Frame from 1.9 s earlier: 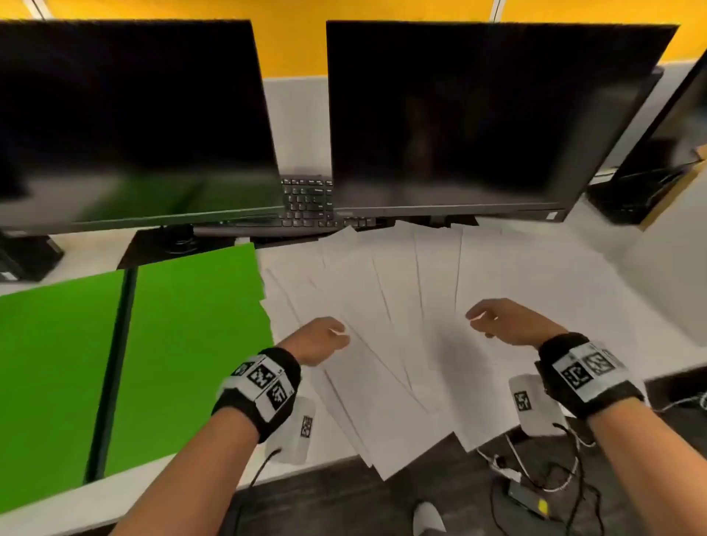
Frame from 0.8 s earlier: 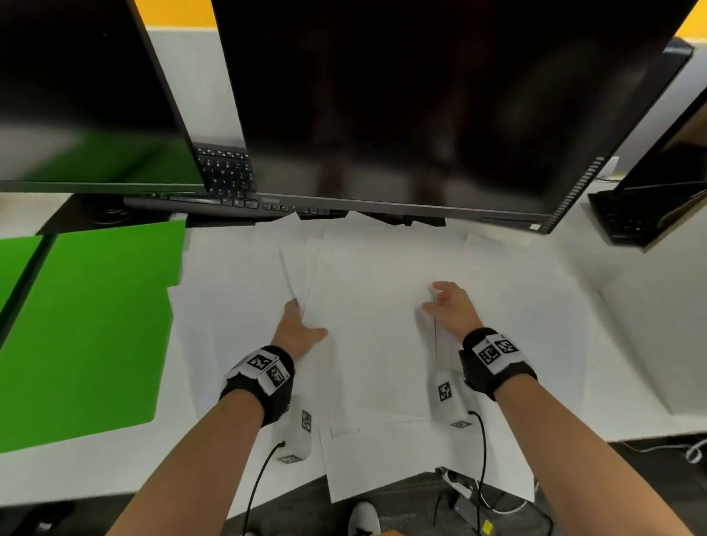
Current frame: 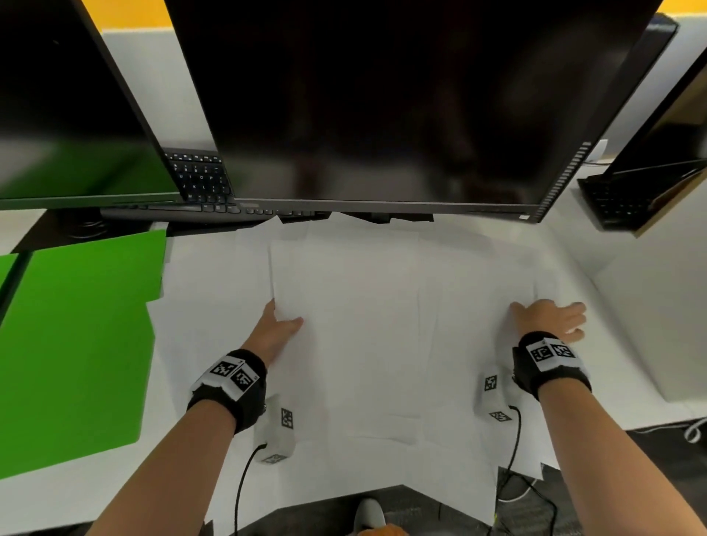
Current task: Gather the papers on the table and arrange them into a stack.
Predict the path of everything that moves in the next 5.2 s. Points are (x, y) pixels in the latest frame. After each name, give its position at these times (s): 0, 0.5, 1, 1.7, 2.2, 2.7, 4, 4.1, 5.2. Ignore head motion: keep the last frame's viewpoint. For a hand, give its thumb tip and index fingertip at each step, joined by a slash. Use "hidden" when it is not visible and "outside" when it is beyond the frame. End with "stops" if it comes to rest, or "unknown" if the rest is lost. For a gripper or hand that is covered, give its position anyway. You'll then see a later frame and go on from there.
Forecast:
stack of white papers: (381, 348) (387, 358) (381, 354) (366, 353) (315, 359) (300, 356) (309, 356) (307, 354) (285, 363)
left hand: (300, 321)/(284, 303) (317, 321)/(305, 300) (345, 331)/(334, 307) (211, 355)/(165, 355) (219, 336)/(213, 324) (244, 334)/(223, 323) (241, 334)/(226, 342) (224, 327)/(226, 335) (224, 335)/(221, 324)
right hand: (517, 308)/(534, 319) (476, 292)/(476, 296) (421, 294)/(426, 295) (408, 309)/(415, 300) (352, 308)/(362, 302) (338, 297)/(344, 296) (377, 285)/(373, 303) (377, 286)/(375, 301) (326, 292)/(328, 296)

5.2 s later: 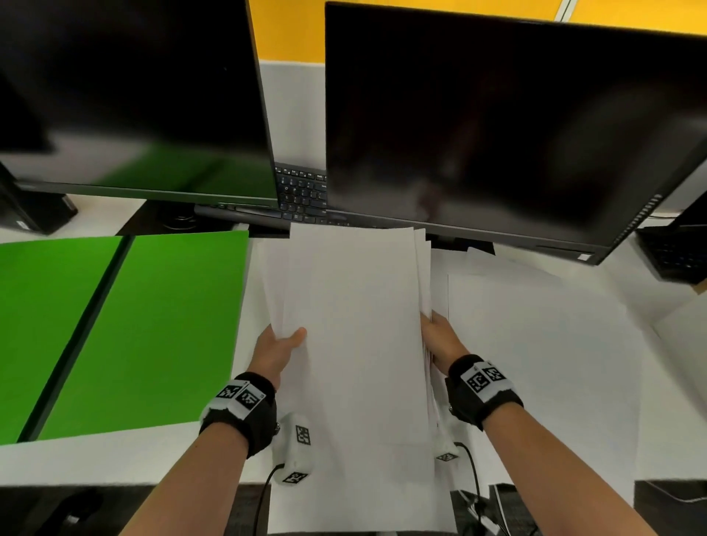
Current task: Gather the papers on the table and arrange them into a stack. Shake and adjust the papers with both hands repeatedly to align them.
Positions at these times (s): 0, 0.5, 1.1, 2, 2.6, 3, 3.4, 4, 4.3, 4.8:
stack of white papers: (356, 365) (361, 313) (406, 197) (381, 172) (390, 192) (366, 218) (378, 209) (367, 333) (394, 345) (366, 338)
left hand: (306, 331)/(299, 321) (303, 310)/(304, 293) (365, 211)/(375, 176) (305, 191)/(301, 170) (330, 203)/(314, 181) (321, 198)/(304, 178) (326, 236)/(318, 226) (323, 324)/(313, 335) (336, 332)/(324, 342) (321, 333)/(307, 340)
right hand: (405, 303)/(400, 308) (409, 308)/(409, 290) (460, 240)/(445, 219) (437, 206)/(451, 189) (442, 196)/(495, 146) (416, 208)/(431, 178) (445, 187)/(452, 171) (521, 356)/(579, 361) (510, 351)/(553, 350) (495, 348)/(541, 346)

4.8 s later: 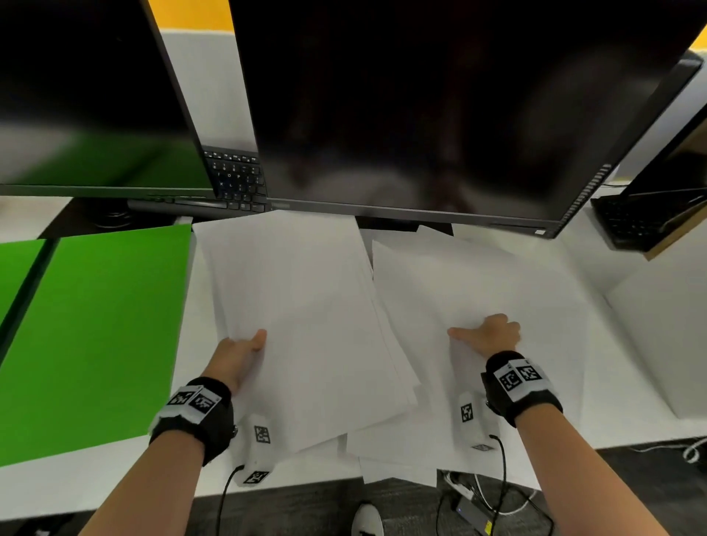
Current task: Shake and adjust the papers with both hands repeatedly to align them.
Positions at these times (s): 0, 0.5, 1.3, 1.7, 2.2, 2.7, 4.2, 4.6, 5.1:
stack of white papers: (320, 332) (342, 342) (350, 338) (346, 336) (322, 350) (325, 355) (355, 355) (355, 350) (356, 348)
left hand: (269, 331)/(258, 338) (289, 329)/(282, 333) (239, 318)/(206, 309) (233, 310)/(231, 320) (251, 315)/(239, 299) (267, 308)/(268, 321) (301, 337)/(284, 332) (301, 327)/(274, 333) (296, 329)/(288, 325)
right hand: (452, 331)/(497, 326) (418, 317)/(440, 324) (400, 323)/(406, 311) (410, 317)/(411, 309) (358, 306)/(366, 303) (359, 323)/(363, 313) (473, 322)/(481, 315) (493, 339)/(551, 342) (483, 320)/(521, 314)

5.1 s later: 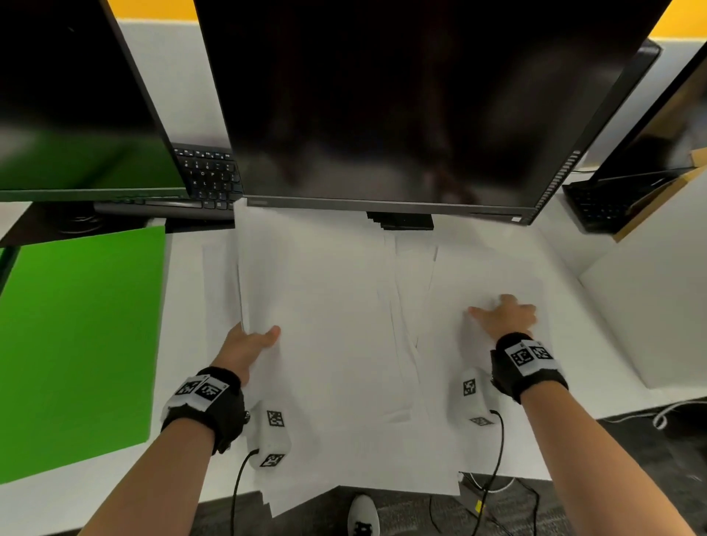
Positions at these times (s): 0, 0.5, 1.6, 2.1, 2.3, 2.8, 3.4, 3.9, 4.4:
stack of white papers: (342, 343) (347, 353) (347, 357) (335, 358) (329, 361) (340, 370) (338, 358) (341, 302) (342, 194)
left hand: (280, 328)/(273, 325) (296, 325)/(280, 327) (301, 327)/(297, 322) (281, 339)/(283, 338) (276, 341)/(273, 340) (291, 333)/(281, 338) (289, 339)/(277, 337) (278, 296)/(259, 278) (269, 216)/(248, 180)
right hand: (465, 308)/(501, 300) (488, 319)/(506, 316) (405, 291)/(415, 298) (412, 297)/(412, 294) (451, 311)/(483, 310) (405, 302)/(419, 305) (386, 292)/(386, 295) (403, 288)/(407, 265) (417, 204)/(436, 164)

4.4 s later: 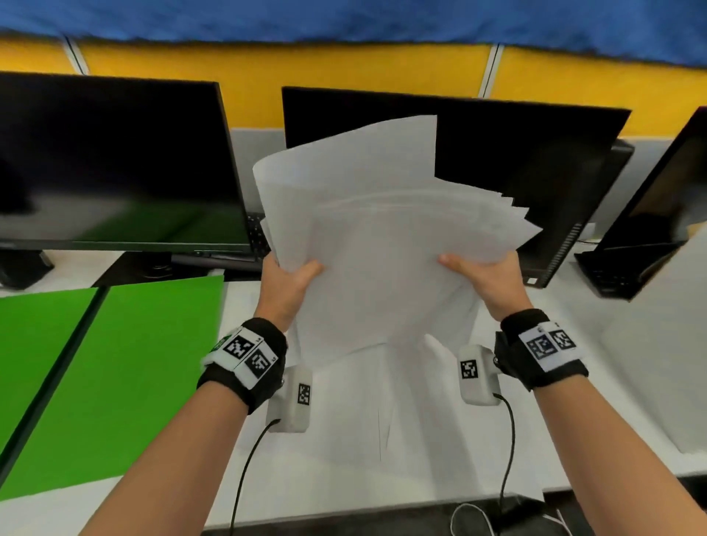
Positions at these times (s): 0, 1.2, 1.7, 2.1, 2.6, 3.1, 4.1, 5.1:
stack of white papers: (381, 249) (374, 228) (374, 234) (374, 247) (376, 215) (367, 239) (367, 200) (363, 300)
left hand: (327, 262)/(312, 237) (334, 210)/(292, 195) (320, 188)/(302, 170) (309, 183)/(307, 195) (295, 170)/(289, 142) (305, 194)/(307, 186) (306, 228)/(297, 217) (321, 292)/(319, 289)
right hand: (439, 258)/(453, 229) (424, 237)/(437, 215) (420, 241)/(431, 221) (421, 256)/(433, 231) (426, 213)/(442, 200) (409, 251)/(420, 233) (415, 227)/(419, 219) (404, 324)/(403, 317)

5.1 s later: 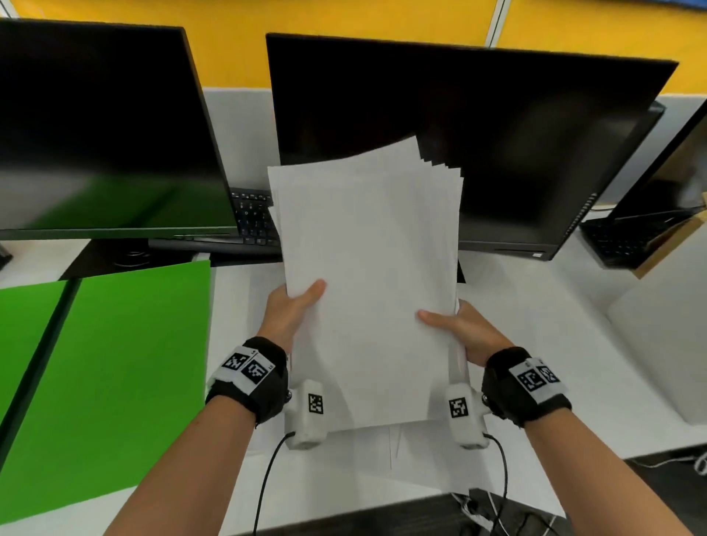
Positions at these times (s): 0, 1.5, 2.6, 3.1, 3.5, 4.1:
stack of white papers: (370, 287) (392, 356) (354, 379) (353, 353) (362, 219) (354, 238)
left hand: (324, 282)/(320, 276) (269, 373)/(270, 355) (325, 372)/(292, 359) (304, 351)/(300, 329) (296, 241)/(282, 220) (312, 242)/(276, 212)
right hand: (417, 313)/(413, 303) (458, 341)/(463, 348) (396, 346)/(399, 348) (402, 342)/(398, 328) (416, 254)/(423, 233) (426, 190)/(437, 169)

